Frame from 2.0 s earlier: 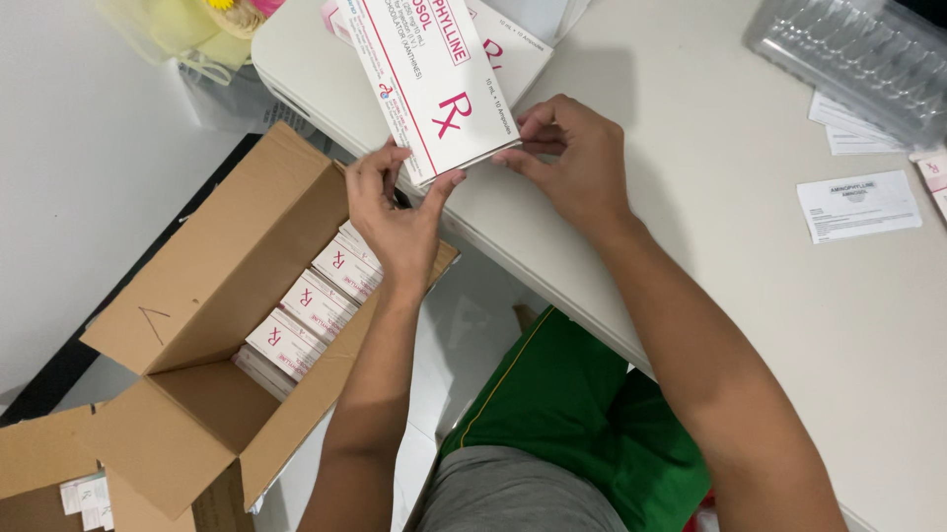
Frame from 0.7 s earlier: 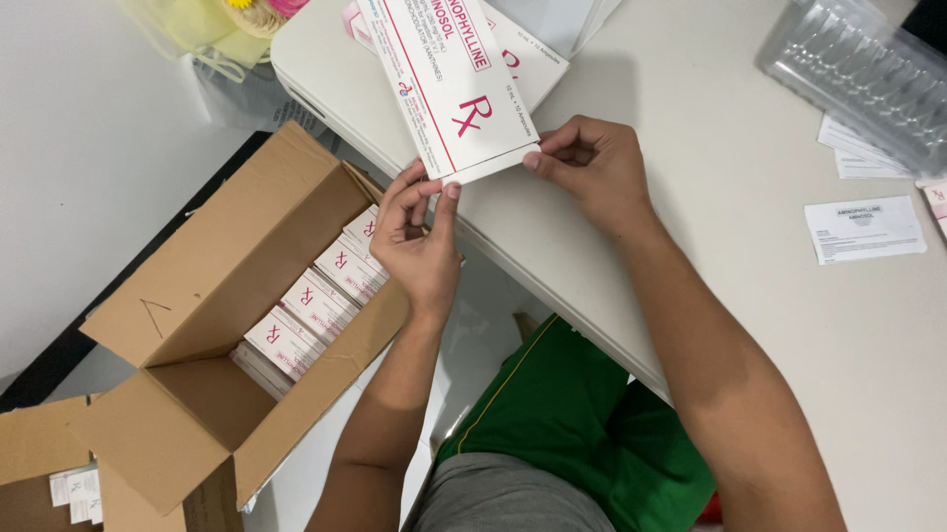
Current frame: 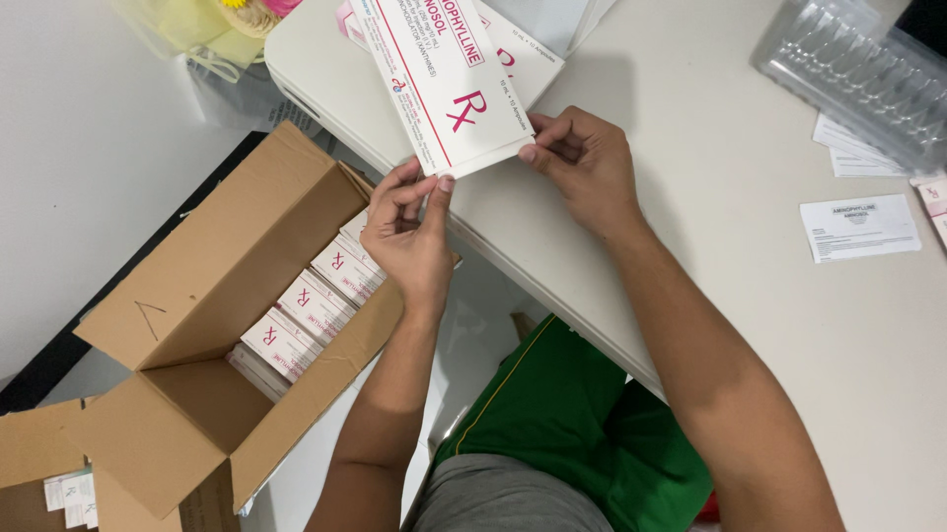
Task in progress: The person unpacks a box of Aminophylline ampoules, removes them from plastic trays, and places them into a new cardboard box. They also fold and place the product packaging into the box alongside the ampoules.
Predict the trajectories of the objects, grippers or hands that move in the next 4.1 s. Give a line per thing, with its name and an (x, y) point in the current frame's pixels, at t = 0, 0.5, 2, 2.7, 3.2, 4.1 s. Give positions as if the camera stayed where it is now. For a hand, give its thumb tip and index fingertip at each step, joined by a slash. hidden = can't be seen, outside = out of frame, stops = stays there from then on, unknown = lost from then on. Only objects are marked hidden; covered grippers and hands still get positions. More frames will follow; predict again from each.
white and pink Aminophylline box: (441, 61) (439, 63) (446, 61) (442, 66) (460, 57) (582, 57)
left hand: (443, 182)/(438, 184) (433, 181)/(429, 195) (447, 172)/(438, 157) (437, 180)/(439, 183) (467, 186)/(448, 161) (651, 183)/(645, 138)
right hand: (521, 150)/(537, 152) (519, 150)/(535, 152) (516, 152)/(505, 129) (512, 155)/(507, 137) (514, 157)/(516, 137) (640, 187)/(638, 143)

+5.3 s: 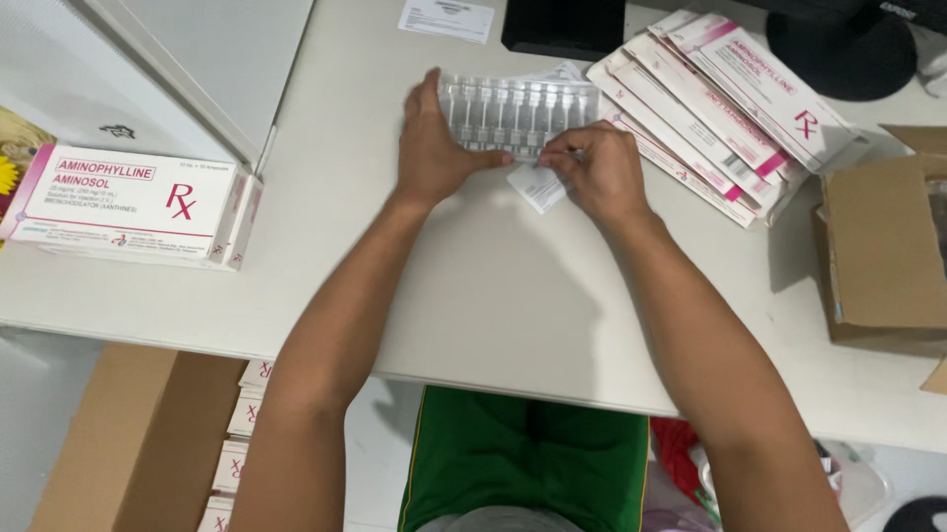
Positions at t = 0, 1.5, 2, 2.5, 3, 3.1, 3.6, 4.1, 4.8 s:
stack of clear plastic trays: (518, 115) (516, 122) (518, 111) (526, 113) (540, 123) (531, 125) (543, 132) (473, 100) (478, 95)
single clear plastic ampoule tray: hidden (519, 113) (523, 103) (535, 90) (551, 99) (546, 94) (659, 36) (614, 48) (564, 93)
left hand: (514, 161)/(433, 66) (483, 132)/(446, 65) (457, 128)/(444, 63) (460, 113)/(448, 64) (476, 120)/(468, 68) (472, 124)/(465, 64) (512, 146)/(497, 107) (475, 146)/(458, 129) (547, 146)/(542, 111)
right hand: (545, 159)/(548, 152) (572, 146)/(572, 149) (565, 145)/(571, 148) (578, 136)/(581, 137) (561, 149)/(562, 142) (592, 132)/(590, 126) (687, 96)/(686, 98) (644, 107)/(649, 113) (568, 168)/(566, 158)

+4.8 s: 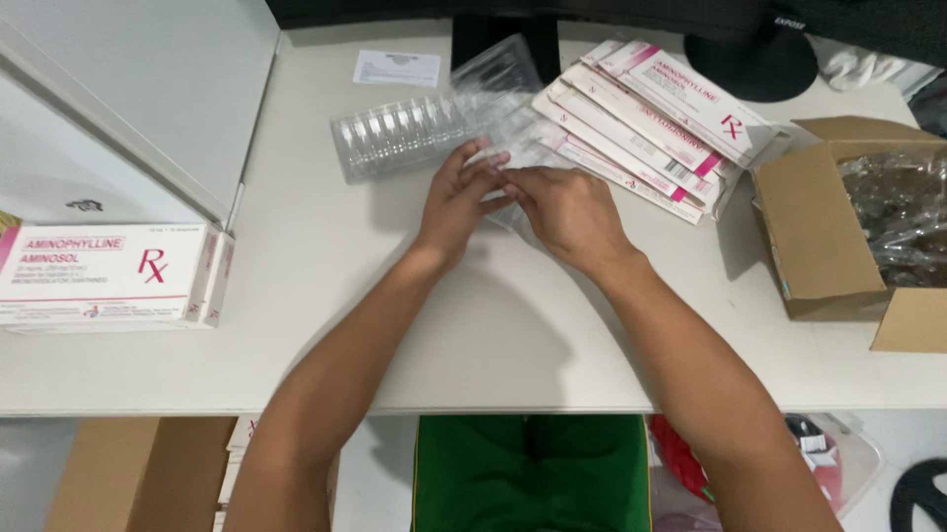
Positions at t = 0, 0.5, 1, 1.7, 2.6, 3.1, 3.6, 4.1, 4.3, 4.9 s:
single clear plastic ampoule tray: (499, 126) (519, 213) (553, 241) stops
clear glass ampoule: hidden hidden hidden hidden hidden hidden (777, 243) (528, 189) (506, 218) (494, 268)
clear glass ampoule: hidden hidden hidden hidden hidden hidden (765, 199) (507, 177) (477, 206) (462, 190)
left hand: (493, 174)/(486, 143) (500, 190)/(505, 183) (510, 237)/(497, 209) (723, 210)/(746, 176) (894, 246)/(893, 232) (911, 243)/(909, 231) (750, 217)/(772, 199) (505, 195)/(514, 196) (489, 212)/(494, 207) (463, 207)/(468, 203)
right hand: (513, 192)/(510, 184) (569, 161)/(571, 119) (616, 192)/(617, 165) outside outside/(941, 249) outside (830, 223)/(895, 153) (536, 178)/(537, 167) (528, 201)/(547, 208) (495, 245)/(490, 223)

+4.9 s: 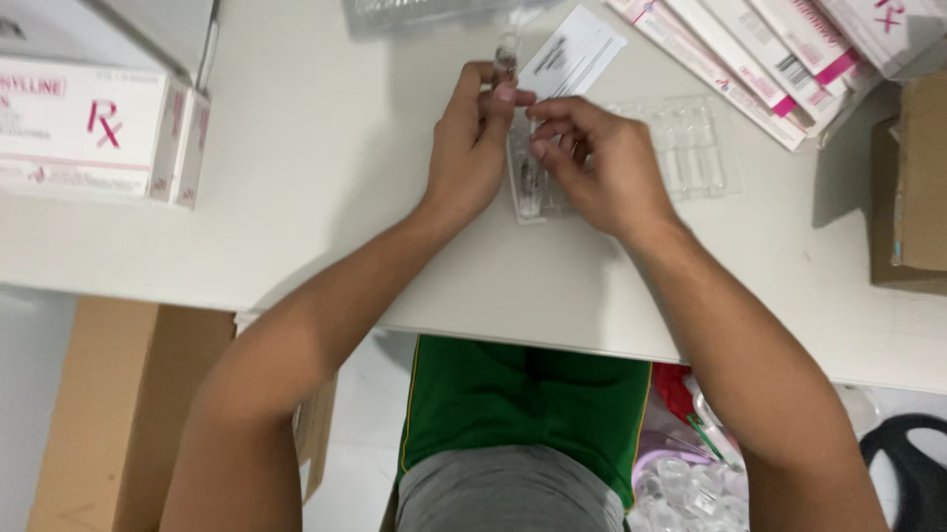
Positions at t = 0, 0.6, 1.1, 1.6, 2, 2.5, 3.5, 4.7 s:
single clear plastic ampoule tray: (621, 158) (621, 158) (606, 141) (605, 151) (626, 136) (624, 159) stops
clear glass ampoule: (528, 174) (550, 191) stops
clear glass ampoule: (506, 62) (558, 112) (566, 138) (549, 183) (577, 175) (571, 194) stops
left hand: (504, 89)/(510, 83) (546, 100)/(539, 82) (510, 127)/(501, 51) (522, 145)/(526, 73) (551, 127)/(571, 58) outside outside (602, 112)/(609, 102)
right hand: (540, 148)/(537, 116) (600, 93)/(616, 25) (581, 109)/(613, 60) (538, 152)/(551, 105) (578, 133)/(591, 91) outside outside (668, 99)/(668, 83)

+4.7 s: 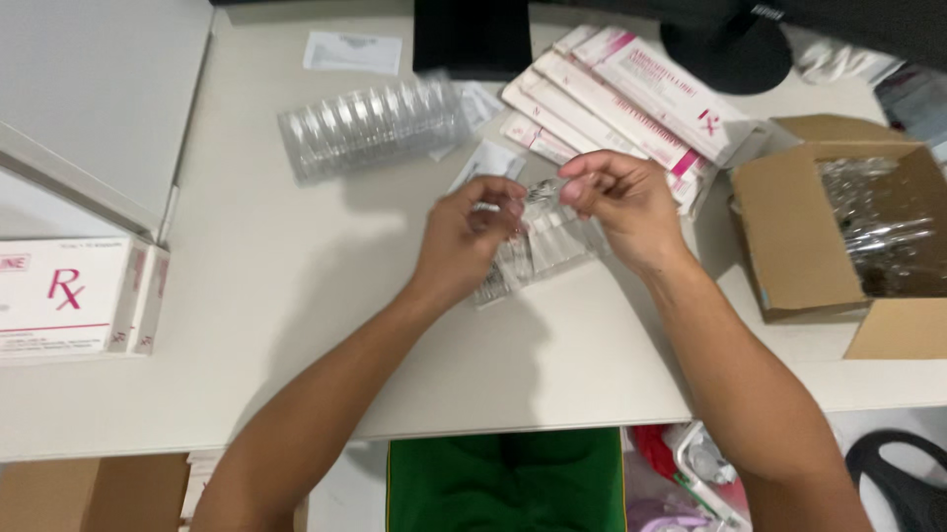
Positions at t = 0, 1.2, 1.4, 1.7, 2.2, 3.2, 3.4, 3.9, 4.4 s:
clear glass ampoule: (518, 236) (504, 256) (504, 256) (508, 261) (510, 264) (489, 266) stops
clear glass ampoule: (547, 192) (532, 252) (531, 253) (531, 257) (529, 261) (517, 269) (517, 270) (515, 263) (518, 272)
left hand: (515, 206)/(520, 198) (517, 229)/(491, 214) (517, 231)/(489, 213) (519, 235)/(492, 218) (514, 242)/(487, 210) (505, 281)/(489, 240) (506, 279)/(490, 246) (516, 283)/(497, 243) (499, 268)/(496, 242)
right hand: (566, 189)/(564, 178) (532, 222)/(524, 199) (531, 224)/(523, 198) (528, 226)/(514, 202) (527, 232)/(513, 206) (526, 274)/(525, 258) (526, 272)/(523, 255) stops

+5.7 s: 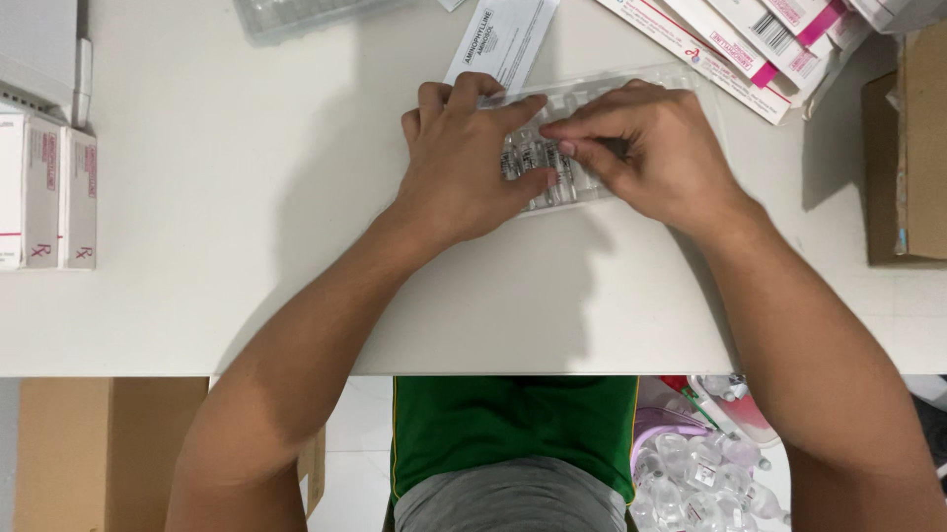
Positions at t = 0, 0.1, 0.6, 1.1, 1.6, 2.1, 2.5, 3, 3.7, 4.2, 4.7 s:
clear glass ampoule: hidden hidden hidden hidden hidden hidden outside (740, 101) (525, 115) (566, 137) (568, 130)
clear glass ampoule: hidden hidden hidden hidden hidden outside outside outside (608, 120) (593, 133) (592, 135)
left hand: (547, 189)/(536, 110) (549, 190)/(537, 110) (565, 185)/(552, 111) (810, 237)/(911, 169) outside outside outside (754, 30)/(790, 15) (510, 74)/(545, 34) (563, 97)/(572, 50) (564, 78)/(576, 40)
right hand: (567, 150)/(549, 130) (568, 157)/(557, 136) (580, 176)/(572, 125) outside outside outside outside outside (636, 90)/(633, 23) (616, 109)/(602, 53) (594, 111)/(585, 66)

